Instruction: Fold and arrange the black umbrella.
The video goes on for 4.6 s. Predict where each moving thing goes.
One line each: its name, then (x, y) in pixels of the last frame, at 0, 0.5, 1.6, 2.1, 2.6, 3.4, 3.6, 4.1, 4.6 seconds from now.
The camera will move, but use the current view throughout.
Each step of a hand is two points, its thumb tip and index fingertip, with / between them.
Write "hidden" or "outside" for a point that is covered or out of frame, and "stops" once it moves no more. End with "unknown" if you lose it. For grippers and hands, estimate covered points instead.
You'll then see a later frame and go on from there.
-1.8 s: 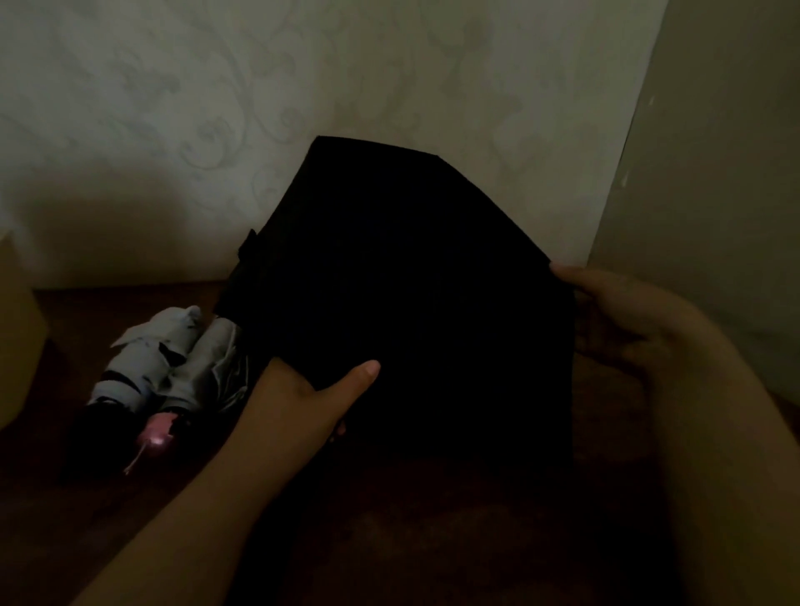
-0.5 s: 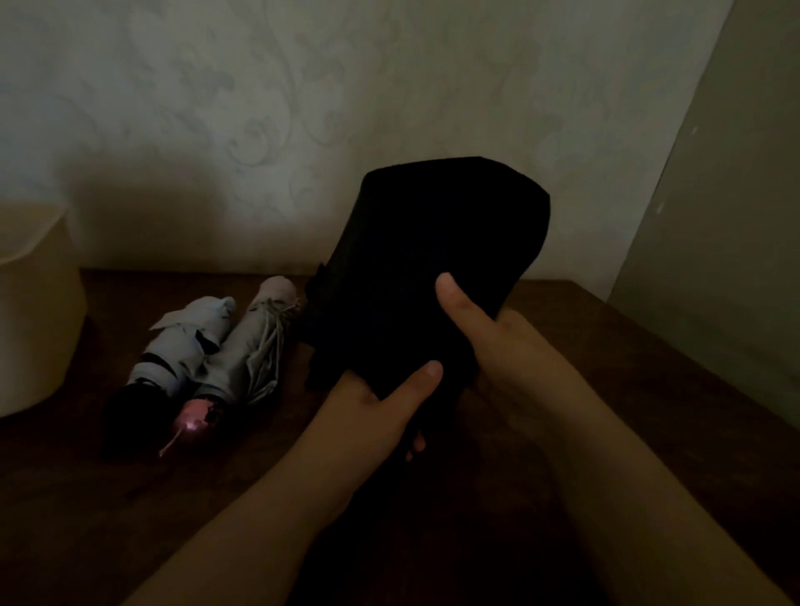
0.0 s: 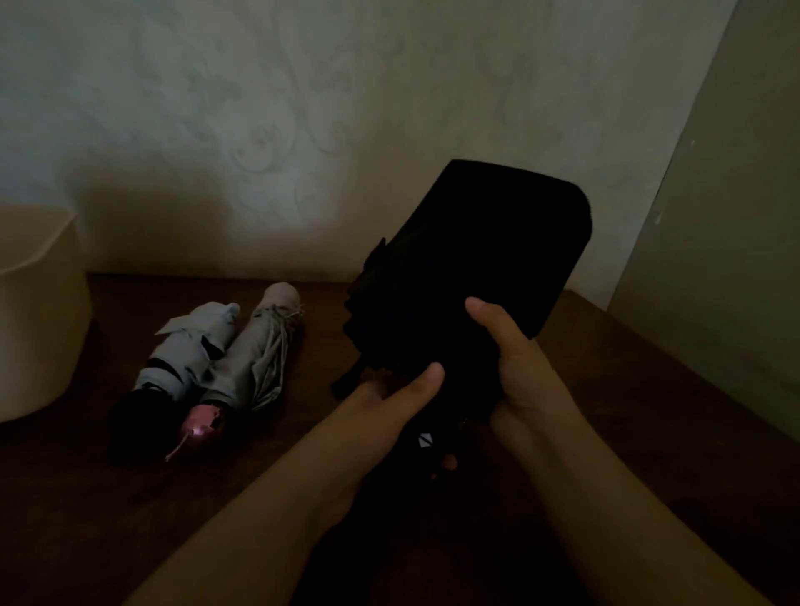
black folding umbrella: (456, 300) (416, 304) (392, 306) (434, 316) (477, 337) (496, 348) (500, 355) (477, 382) (398, 373)
left hand: (451, 367)/(448, 360) (439, 371)/(436, 389) (449, 409)/(445, 398) (465, 372)/(470, 396) (449, 387)/(450, 435) (459, 400)/(451, 448) (457, 406)/(443, 450) (429, 407)/(413, 437) (340, 414)/(309, 451)
right hand: (461, 304)/(447, 293) (440, 299)/(506, 257) (440, 284)/(433, 224) (446, 310)/(435, 281) (564, 267)/(544, 271) (599, 269)/(595, 265) (590, 276)/(577, 281) (549, 286)/(541, 303) (482, 332)/(471, 329)

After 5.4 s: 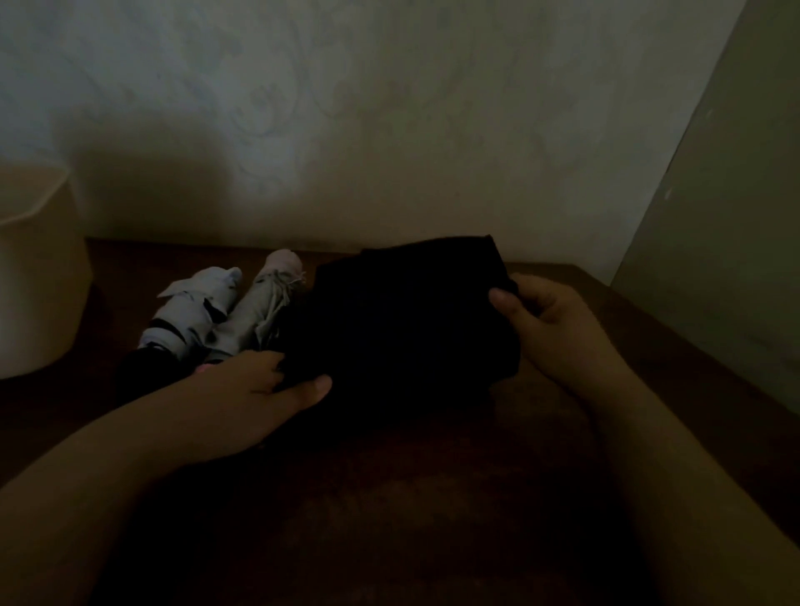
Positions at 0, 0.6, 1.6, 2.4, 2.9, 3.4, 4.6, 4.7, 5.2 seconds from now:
black folding umbrella: (394, 335) (400, 344) (390, 338) (400, 344) (408, 350) (409, 363) (422, 354) (418, 354) (414, 372)
left hand: (333, 380)/(336, 388) (344, 376)/(317, 421) (331, 364)/(306, 438) (345, 346)/(328, 302) (359, 362)/(345, 390) (393, 443)/(364, 383) (381, 417)/(366, 356) (386, 414)/(362, 358) (372, 352)/(330, 391)
right hand: (486, 294)/(470, 300) (500, 304)/(477, 313) (486, 271)/(486, 301) (489, 286)/(489, 313) (506, 279)/(502, 313) (502, 294)/(501, 325) (512, 354)/(522, 348) (483, 387)/(491, 356) (472, 345)/(503, 347)

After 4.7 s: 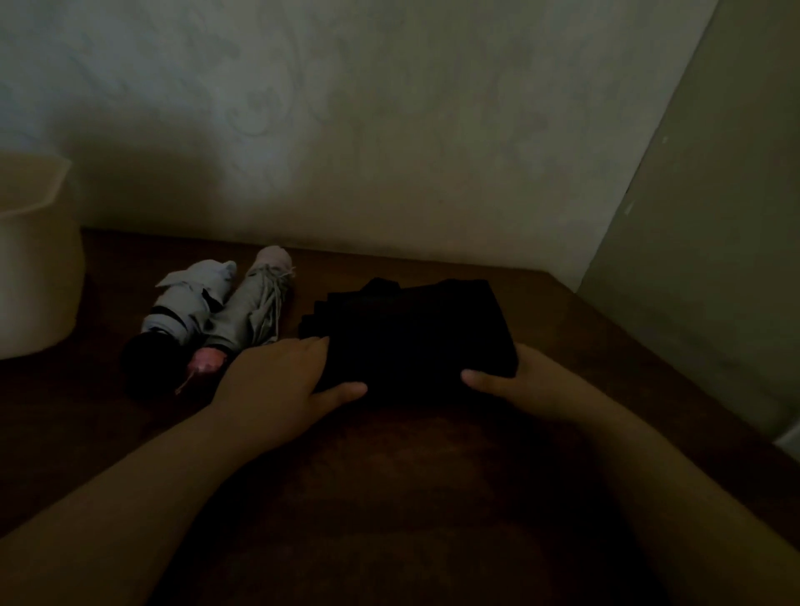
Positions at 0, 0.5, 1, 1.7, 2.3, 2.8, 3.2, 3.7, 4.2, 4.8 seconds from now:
black folding umbrella: (402, 344) (399, 360) (402, 367) (425, 332) (420, 326) (423, 313) (426, 315) (421, 324) (420, 328) (420, 338)
left hand: (376, 391)/(352, 346) (362, 340)/(323, 374) (354, 359)/(310, 375) (387, 334)/(341, 345) (366, 315)/(360, 321) (392, 332)/(375, 318) (366, 338)/(370, 336) (373, 326)/(383, 317) (371, 321)/(378, 315) (374, 321)/(342, 347)
right hand: (459, 373)/(467, 349) (450, 338)/(479, 341) (450, 352)/(486, 378) (494, 296)/(492, 304) (482, 299)/(497, 304) (486, 301)/(509, 290) (495, 293)/(518, 288) (489, 301)/(506, 289) (478, 310)/(487, 300) (473, 314)/(479, 313)

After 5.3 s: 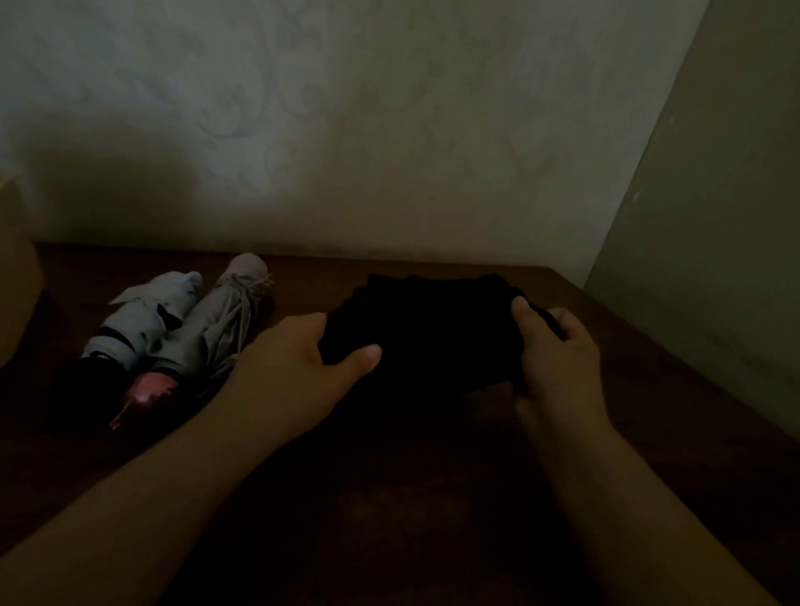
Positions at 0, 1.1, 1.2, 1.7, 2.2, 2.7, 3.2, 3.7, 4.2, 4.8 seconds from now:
black folding umbrella: (431, 340) (420, 327) (403, 319) (434, 345) (434, 354) (441, 354) (431, 360) (427, 349) (417, 325) (438, 345)
left hand: (376, 335)/(362, 330) (364, 316)/(320, 367) (349, 308)/(305, 359) (388, 343)/(335, 383) (380, 361)/(367, 391) (425, 371)/(361, 383) (397, 365)/(357, 396) (408, 368)/(350, 398) (405, 354)/(348, 372) (432, 404)/(412, 347)
right hand: (512, 298)/(520, 325) (515, 270)/(477, 295) (511, 291)/(480, 283) (492, 295)/(508, 319) (522, 285)/(551, 306) (525, 299)/(547, 319) (520, 295)/(554, 318) (496, 287)/(514, 293) (488, 282)/(423, 285) (435, 315)/(435, 322)

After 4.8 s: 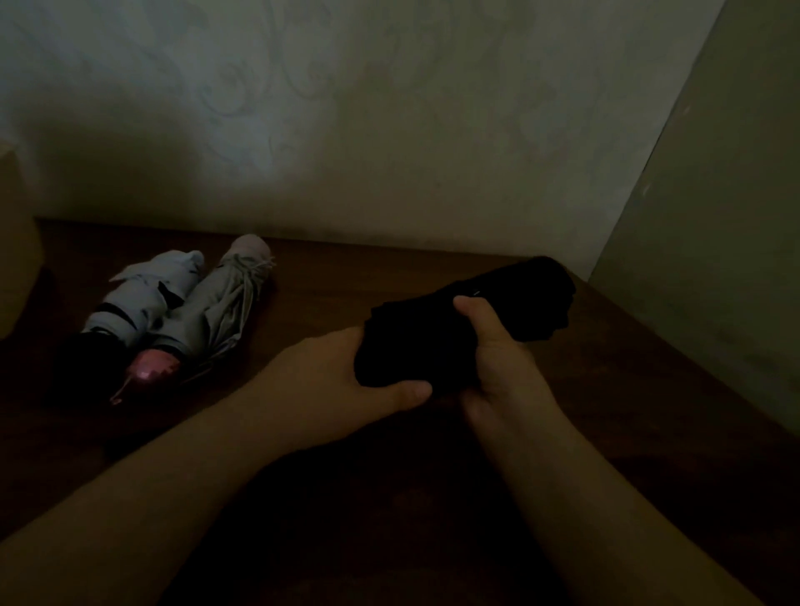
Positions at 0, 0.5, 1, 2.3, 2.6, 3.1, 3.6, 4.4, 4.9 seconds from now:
black folding umbrella: (444, 331) (452, 340) (439, 334) (446, 335) (443, 327) (440, 330) (438, 334) (409, 379) (401, 378)
left hand: (437, 389)/(417, 332) (403, 400)/(417, 319) (410, 392)/(429, 311) (433, 426)/(431, 267) (430, 425)/(431, 258) (423, 422)/(447, 277) (420, 414)/(442, 280) (374, 427)/(405, 319) (383, 390)/(358, 361)
right hand: (442, 301)/(441, 309) (446, 280)/(453, 308) (440, 296)/(431, 300) (442, 296)/(438, 299) (428, 296)/(422, 293) (424, 295)/(415, 292) (428, 298)/(413, 298) (420, 340)/(419, 328) (414, 340)/(411, 334)

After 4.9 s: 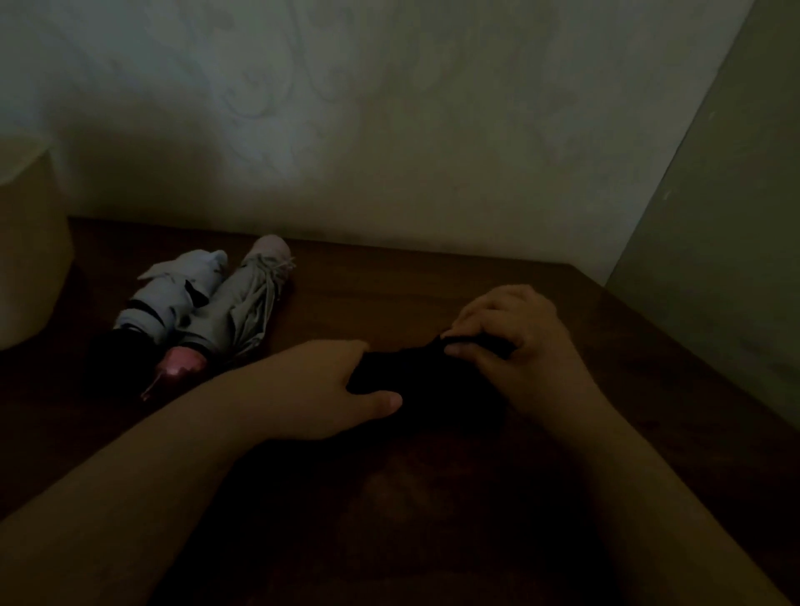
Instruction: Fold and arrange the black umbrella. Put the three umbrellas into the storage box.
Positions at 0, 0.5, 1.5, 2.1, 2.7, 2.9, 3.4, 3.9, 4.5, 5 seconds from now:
black folding umbrella: (425, 381) (416, 383) (418, 381) (401, 380) (389, 387) (378, 392) (301, 320) outside outside outside
cream plastic storage box: (30, 240) (30, 240) (30, 240) (30, 240) (30, 240) (30, 240) (30, 240) (30, 240) outside outside
left hand: (407, 393)/(379, 364) (408, 390)/(404, 353) (416, 395)/(427, 327) (386, 349)/(393, 348) (310, 391)/(335, 331) (298, 414)/(279, 407) (200, 392)/(190, 377) outside outside outside
right hand: (439, 344)/(436, 337) (427, 362)/(412, 361) (421, 335)/(427, 344) (417, 334)/(410, 340) (438, 337)/(439, 355) (444, 337)/(443, 343) (272, 331)/(373, 324) outside/(21, 146) outside outside

